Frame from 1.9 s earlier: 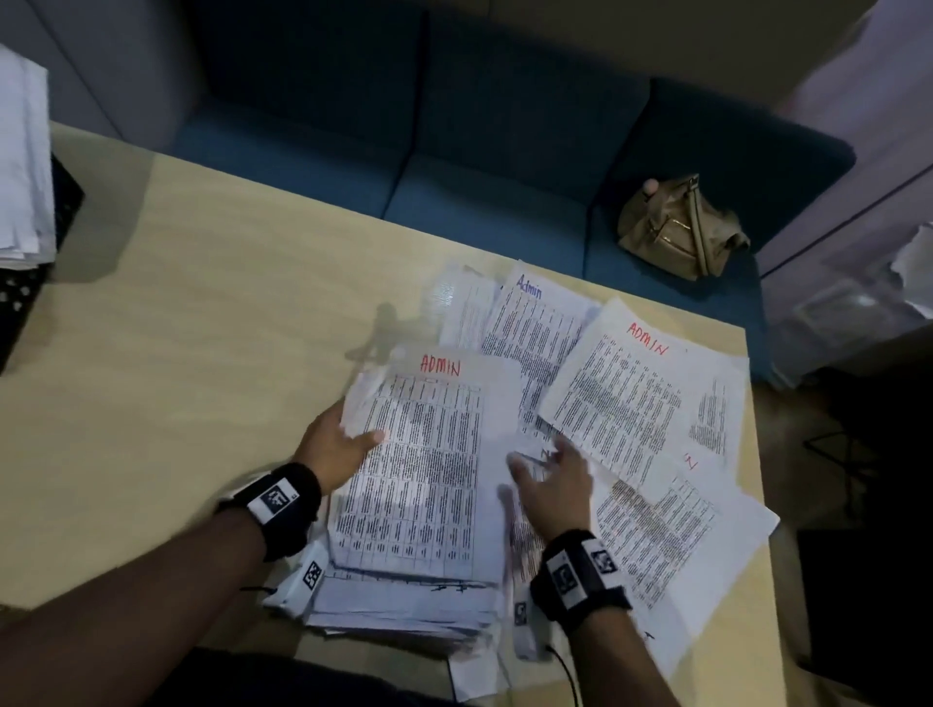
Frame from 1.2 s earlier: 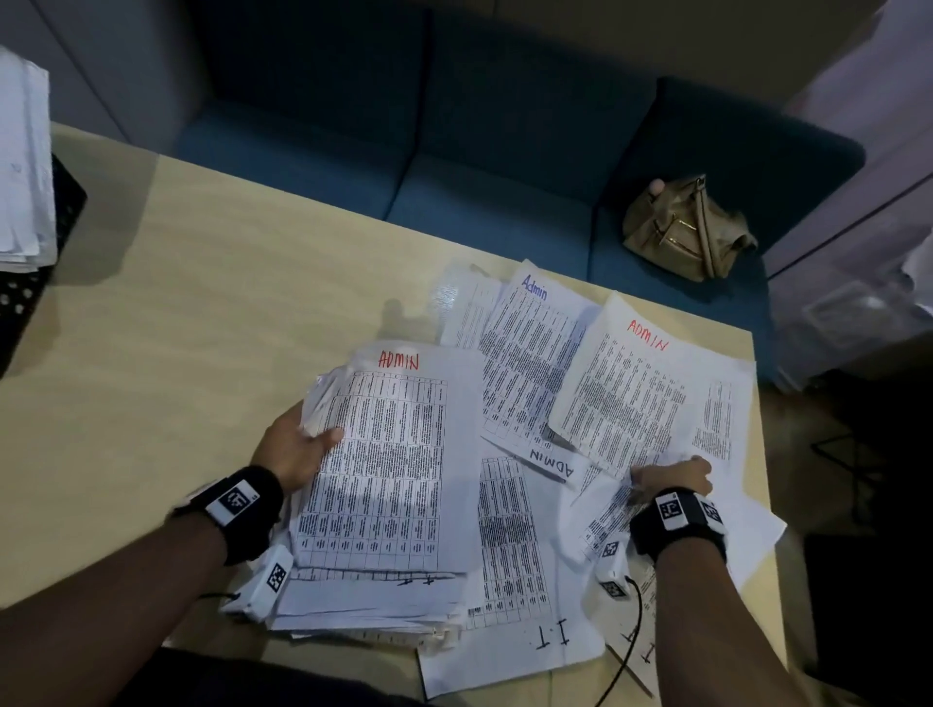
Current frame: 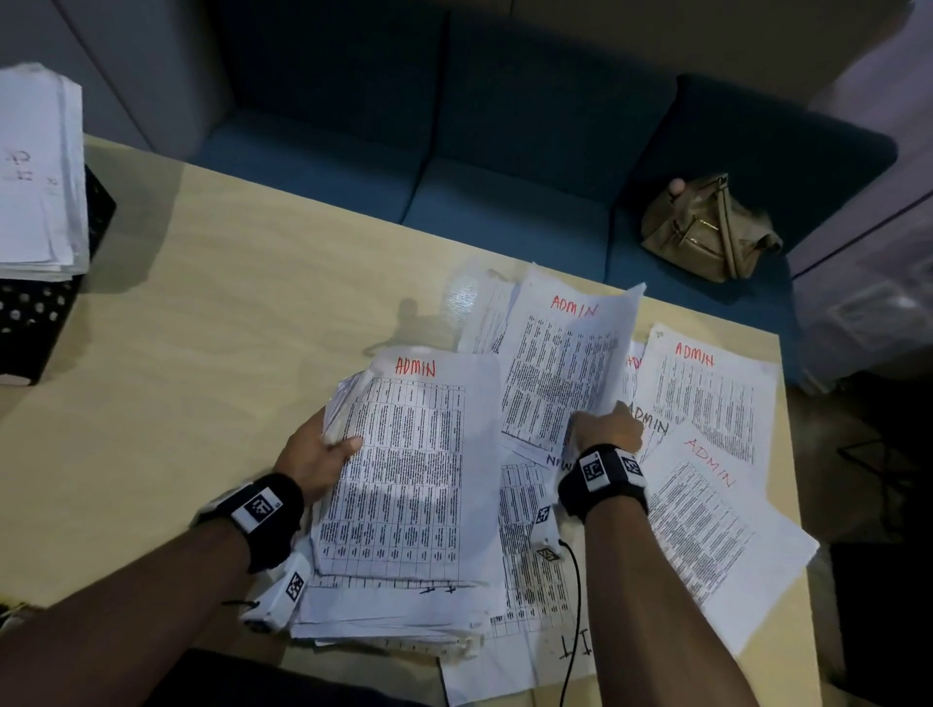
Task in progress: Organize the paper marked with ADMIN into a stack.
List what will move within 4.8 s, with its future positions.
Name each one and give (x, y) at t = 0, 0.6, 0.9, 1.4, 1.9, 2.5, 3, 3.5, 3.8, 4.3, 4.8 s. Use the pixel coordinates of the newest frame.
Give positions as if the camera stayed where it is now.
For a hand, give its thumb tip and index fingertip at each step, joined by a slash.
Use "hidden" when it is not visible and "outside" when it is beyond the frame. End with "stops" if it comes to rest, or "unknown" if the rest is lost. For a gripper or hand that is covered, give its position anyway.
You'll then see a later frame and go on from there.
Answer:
thick stack of ADMIN papers: (401, 493) (401, 494) (388, 519) (397, 537) (370, 552) (380, 523) (368, 517) (370, 513) (382, 501) (413, 500) (415, 534)
printed sheets with red ADMIN heading: (563, 367) (645, 295) (441, 447) (414, 489) (371, 546) (380, 517) (369, 508) (371, 508) (382, 495) hidden hidden
sheets marked orange ADMIN and I.T.: (532, 568) (532, 568) (532, 568) (532, 568) (532, 568) (519, 514) (510, 393) (466, 371) (568, 310) (441, 488) (425, 525)
left hand: (361, 438)/(355, 408) (355, 427)/(348, 406) (343, 396)/(348, 394) (362, 450)/(354, 408) (370, 424)/(376, 409) (340, 432)/(339, 417) (325, 431)/(328, 391) (325, 432)/(327, 393) (320, 420)/(324, 405) (362, 387)/(363, 395) (411, 437)/(428, 382)
right hand: (580, 416)/(598, 420) (637, 379)/(659, 365) (481, 486)/(503, 467) (486, 407)/(533, 347) (435, 434)/(441, 425) (563, 455)/(577, 459) (534, 400)/(585, 393) (510, 383)/(529, 361) (632, 352)/(639, 350) (493, 478)/(509, 475) (505, 426)/(547, 374)

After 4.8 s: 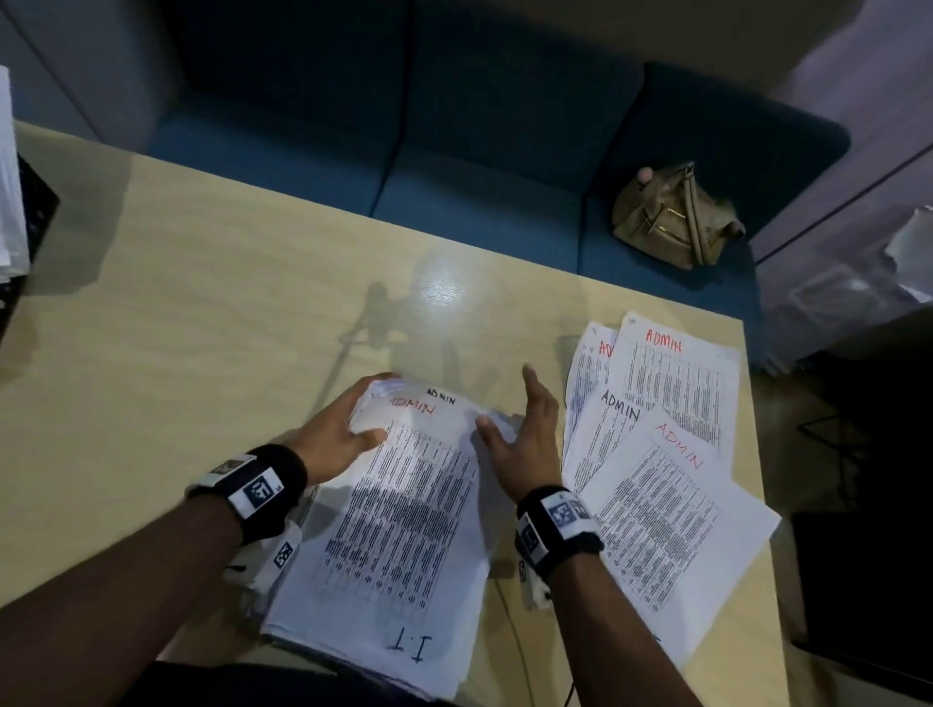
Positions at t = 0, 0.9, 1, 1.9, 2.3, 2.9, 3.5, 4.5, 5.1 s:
thick stack of ADMIN papers: (394, 532) (409, 528) (416, 519) (417, 516) (420, 516) (389, 508) (429, 520) stops
sheets marked orange ADMIN and I.T.: (401, 525) (416, 525) (423, 517) (428, 517) (429, 513) (401, 503) hidden hidden hidden
sheets marked pink ADMIN and I.T: (668, 528) (649, 528) (640, 526) (591, 521) (598, 522) (526, 482) (440, 516) stops
bundle of sheets with bold red ADMIN: (663, 391) (663, 391) (663, 391) (663, 391) (663, 391) (663, 391) (663, 391) (625, 431) (598, 448)
left hand: (387, 434)/(401, 378) (389, 446)/(388, 421) (396, 440)/(394, 417) (395, 439)/(395, 415) (396, 440)/(399, 417) (391, 427)/(395, 421) (417, 440)/(399, 410) (418, 441)/(407, 414) (422, 434)/(407, 415)
right hand: (481, 419)/(522, 366) (663, 526)/(745, 565) (657, 523)/(744, 554) (623, 500)/(685, 499) (643, 501)/(683, 491) (567, 431)/(573, 432) (600, 479)/(647, 483) (647, 446)/(706, 424) (606, 445)/(661, 426)

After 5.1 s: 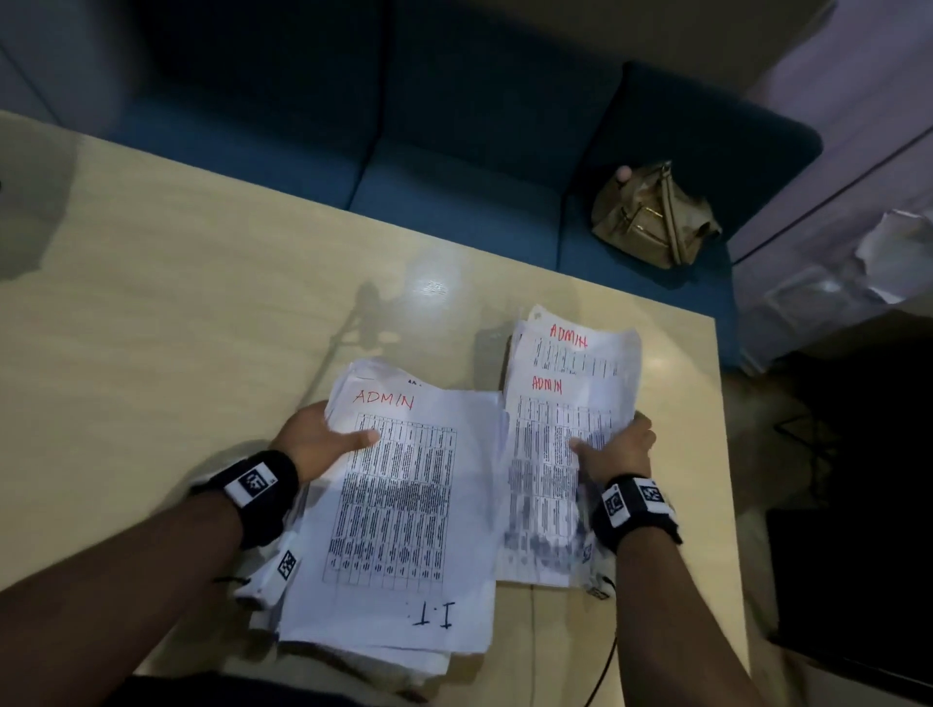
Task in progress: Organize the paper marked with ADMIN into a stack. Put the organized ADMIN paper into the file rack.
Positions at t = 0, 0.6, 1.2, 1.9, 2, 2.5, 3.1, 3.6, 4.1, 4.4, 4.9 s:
thick stack of ADMIN papers: (394, 518) (397, 506) (382, 524) (380, 552) (382, 554) (388, 554) (382, 553) (389, 550) (405, 449) (438, 361) (442, 401)
bundle of sheets with bold red ADMIN: (563, 445) (657, 291) (577, 337) (377, 524) (378, 527) (378, 537) (372, 559) (370, 574) (359, 513) (378, 431) (297, 555)
left hand: (383, 431)/(369, 411) (367, 418)/(354, 411) (360, 395)/(354, 410) (368, 463)/(362, 396) (368, 466)/(365, 399) (393, 416)/(373, 357) (374, 414)/(361, 387) (377, 432)/(365, 402) (363, 395)/(352, 368) (352, 376)/(331, 328) (362, 437)/(357, 383)
right hand: (575, 443)/(629, 423) (663, 362)/(688, 363) (607, 376)/(633, 369) (482, 391)/(529, 351) (465, 388)/(500, 343) (403, 423)/(424, 382) (475, 459)/(511, 419) (464, 454)/(518, 420) (465, 446)/(484, 437) (474, 414)/(487, 395) (441, 427)/(470, 406)

